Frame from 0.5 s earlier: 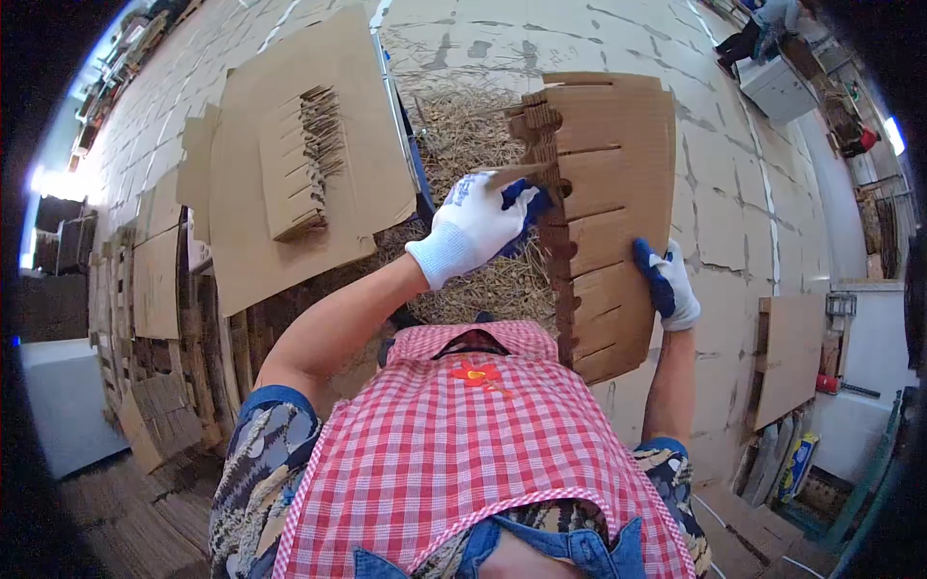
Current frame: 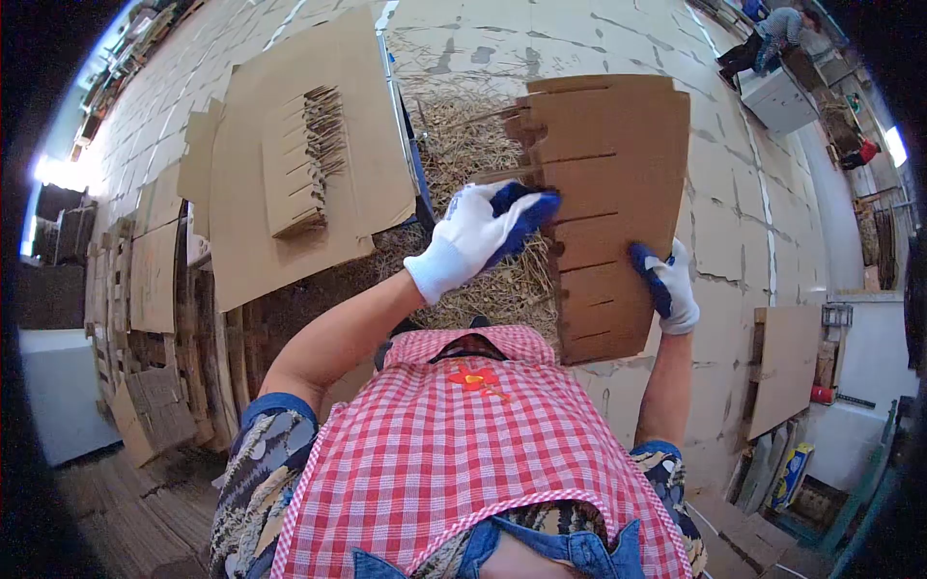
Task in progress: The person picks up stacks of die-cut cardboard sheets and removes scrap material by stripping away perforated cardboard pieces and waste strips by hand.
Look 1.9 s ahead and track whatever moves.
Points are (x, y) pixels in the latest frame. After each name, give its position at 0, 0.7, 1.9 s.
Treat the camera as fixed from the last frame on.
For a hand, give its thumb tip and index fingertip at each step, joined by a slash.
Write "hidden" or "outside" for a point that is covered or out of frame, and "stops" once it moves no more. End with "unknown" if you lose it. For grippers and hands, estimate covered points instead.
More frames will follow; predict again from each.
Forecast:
stack of slotted die-cut cardboard sheets: (611, 217) (612, 203) (604, 196)
left hand: (542, 209)/(535, 210) (531, 142)/(541, 176) (505, 32)/(525, 32)
right hand: (637, 246)/(632, 230) (634, 254)/(631, 230) (611, 257)/(616, 230)

